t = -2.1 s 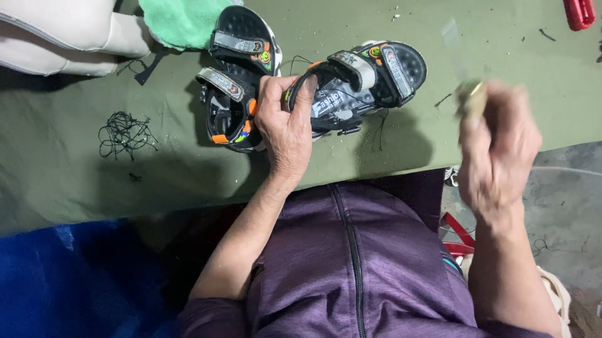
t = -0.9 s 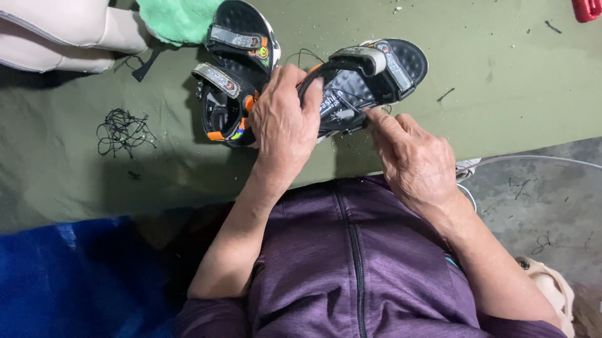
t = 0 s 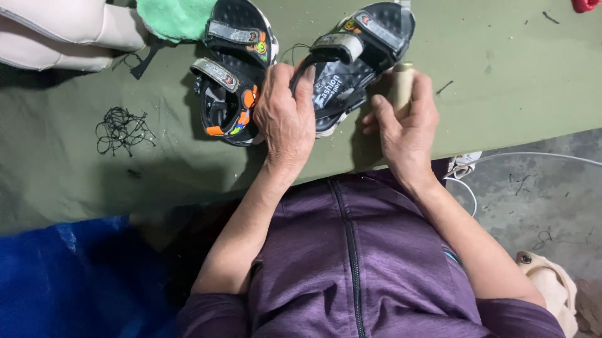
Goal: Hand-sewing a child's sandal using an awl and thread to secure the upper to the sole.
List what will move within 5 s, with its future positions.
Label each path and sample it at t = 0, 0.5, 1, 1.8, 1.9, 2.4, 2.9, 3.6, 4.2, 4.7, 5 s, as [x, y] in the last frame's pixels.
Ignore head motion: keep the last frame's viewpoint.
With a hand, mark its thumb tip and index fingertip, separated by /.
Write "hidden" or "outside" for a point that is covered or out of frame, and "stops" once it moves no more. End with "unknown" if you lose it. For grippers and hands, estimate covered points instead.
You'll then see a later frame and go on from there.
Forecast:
wooden-handled awl: [403, 79] [422, 82] [420, 55] [436, 6] [437, 5] [443, 6] [512, 25] [392, 141] hidden hidden hidden
black sewing thread: [371, 98] [379, 95] [352, 107] [369, 72] [368, 68] [376, 77] [396, 87] stops
left hand: [310, 69]/[302, 82] [312, 71]/[301, 84] [312, 73]/[300, 85] [314, 69]/[302, 81] [315, 76]/[303, 81] [317, 67]/[301, 81] [328, 77]/[306, 82] [319, 81]/[303, 81] stops
right hand: [380, 95]/[394, 74] [392, 99]/[403, 101] [383, 77]/[382, 87] [400, 5]/[419, 33] [396, 0]/[407, 20] [400, 3]/[415, 28] [460, 40]/[464, 52] [408, 153]/[405, 130] [363, 113]/[358, 97] [364, 111]/[359, 100] [363, 110]/[358, 102]

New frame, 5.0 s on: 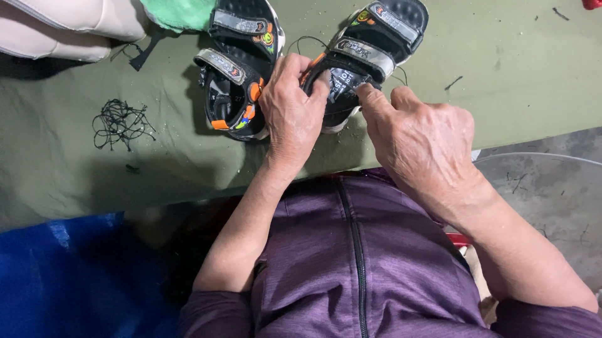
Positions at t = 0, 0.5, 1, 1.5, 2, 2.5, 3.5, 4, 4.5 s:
black child's sandal with grey straps: [364, 61] [365, 61] [366, 59] [365, 57] [366, 60] [367, 60] [381, 77] [368, 61] [369, 81]
wooden-handled awl: hidden hidden hidden hidden hidden hidden hidden [386, 127] [476, 95]
left hand: [323, 73]/[311, 74] [325, 74]/[314, 76] [324, 71]/[316, 73] [322, 74]/[316, 74] [321, 77]/[313, 80] [322, 77]/[312, 78] [334, 105]/[334, 109] [319, 91]/[310, 83] [313, 82]/[307, 75]
right hand: [373, 103]/[368, 96] [370, 101]/[364, 90] [367, 100]/[364, 84] [365, 103]/[362, 86] [369, 110]/[363, 92] [369, 108]/[367, 101] [388, 138]/[386, 130] [393, 124]/[374, 121] [484, 113]/[474, 85]

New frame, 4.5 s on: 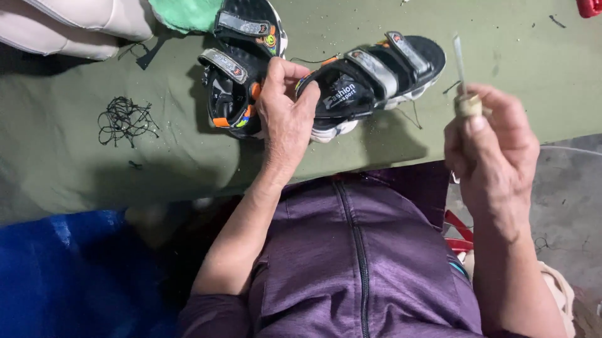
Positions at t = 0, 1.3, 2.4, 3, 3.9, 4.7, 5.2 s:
black child's sandal with grey straps: [365, 86] [358, 131] [354, 147] [359, 143] [359, 151] [361, 113] [358, 114]
wooden-handled awl: [468, 101] [456, 56] stops
black sewing thread: [412, 115] [318, 76] [324, 80] [324, 92] [317, 95] [375, 121] [415, 139]
left hand: [312, 86]/[305, 79] [324, 125]/[313, 111] [322, 129]/[328, 139] [322, 130]/[335, 136] [332, 125]/[336, 131] [316, 103]/[308, 98] [308, 96]/[310, 100]
right hand: [473, 118]/[465, 91] [350, 98]/[362, 107] [346, 100]/[340, 100] [336, 98]/[347, 104] [338, 94]/[339, 98] [381, 127]/[373, 124] [365, 144]/[352, 139]

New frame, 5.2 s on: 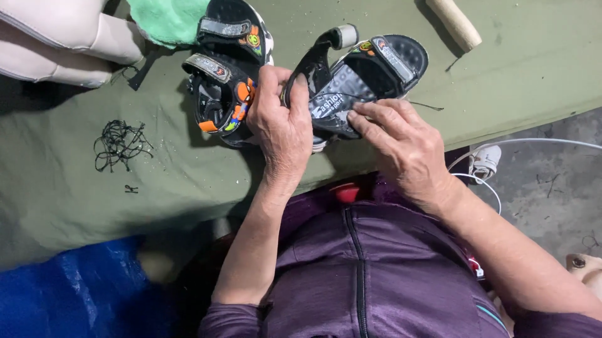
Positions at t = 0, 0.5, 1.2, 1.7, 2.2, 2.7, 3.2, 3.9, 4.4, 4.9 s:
black child's sandal with grey straps: [353, 86] [348, 80] [351, 86] [356, 88] [376, 81] [360, 79] [354, 84] [355, 92] [354, 88] [348, 82]
black sewing thread: [421, 105] [435, 110] [425, 116] [421, 117] [429, 117] [423, 116] [421, 119] [424, 118] [416, 117] [413, 118]
left hand: [294, 73]/[297, 79] [299, 81]/[297, 87] [301, 86]/[294, 93] [299, 84]/[293, 95] [300, 88]/[297, 95] [301, 84]/[296, 94] [298, 93]/[295, 96] [303, 116]/[298, 115] [306, 115]/[297, 112] [292, 126]/[288, 123]
right hand: [366, 121]/[351, 119] [339, 93]/[350, 99] [326, 103]/[330, 117] [319, 104]/[314, 103] [322, 102]/[326, 97] [314, 100]/[318, 110] [323, 108]/[327, 99] [330, 119]/[336, 117] [326, 115]/[327, 114] [326, 123]/[328, 100]

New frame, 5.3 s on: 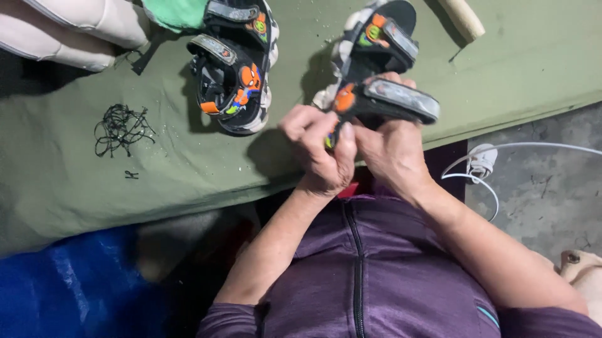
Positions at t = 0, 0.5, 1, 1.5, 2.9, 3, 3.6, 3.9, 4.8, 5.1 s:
black child's sandal with grey straps: [371, 75] [366, 73] [363, 71] [362, 65] [376, 77] [373, 72] [374, 70] [373, 72] [380, 84] [376, 81]
black sewing thread: [421, 101] [426, 102] [430, 104] [419, 103] [434, 104] [434, 103] [429, 102] [427, 104] [317, 81] [313, 76]
left hand: [344, 129]/[331, 115] [347, 128]/[332, 113] [306, 99]/[293, 94] [307, 98]/[297, 96] [349, 125]/[317, 99] [340, 117]/[319, 93] [322, 109]/[315, 93] [325, 114]/[316, 92] [337, 124]/[311, 111] [329, 119]/[302, 98]
right hand: [349, 117]/[360, 94] [337, 120]/[342, 104] [344, 112]/[344, 105] [322, 89]/[329, 89] [354, 115]/[361, 112] [352, 107]/[355, 108] [340, 98]/[355, 89] [339, 100]/[333, 97] [354, 112]/[369, 105] [354, 135]/[350, 123]

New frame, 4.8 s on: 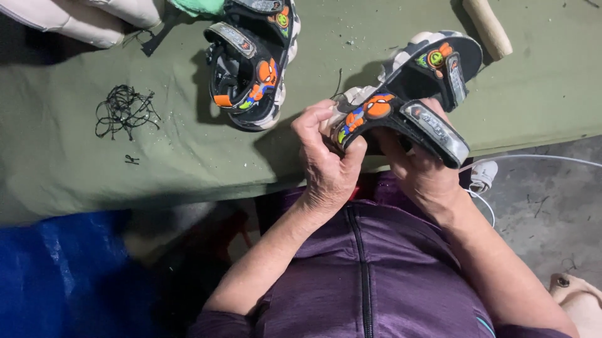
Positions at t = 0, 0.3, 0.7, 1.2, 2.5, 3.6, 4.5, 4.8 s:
black sewing thread: [339, 84] [337, 80] [409, 156] [428, 147] [341, 73] [340, 71] [357, 107] [355, 107]
left hand: [354, 131]/[330, 115] [347, 125]/[322, 101] [352, 128]/[330, 102] [341, 102]/[331, 108] [341, 96]/[321, 79] [335, 104]/[334, 109] stops
right hand: [373, 120]/[390, 115] [372, 145]/[370, 132] [418, 173]/[410, 168] [454, 167]/[436, 163] [388, 112]/[411, 132] [377, 112]/[387, 117] [369, 113]/[383, 115] [369, 112]/[372, 113]

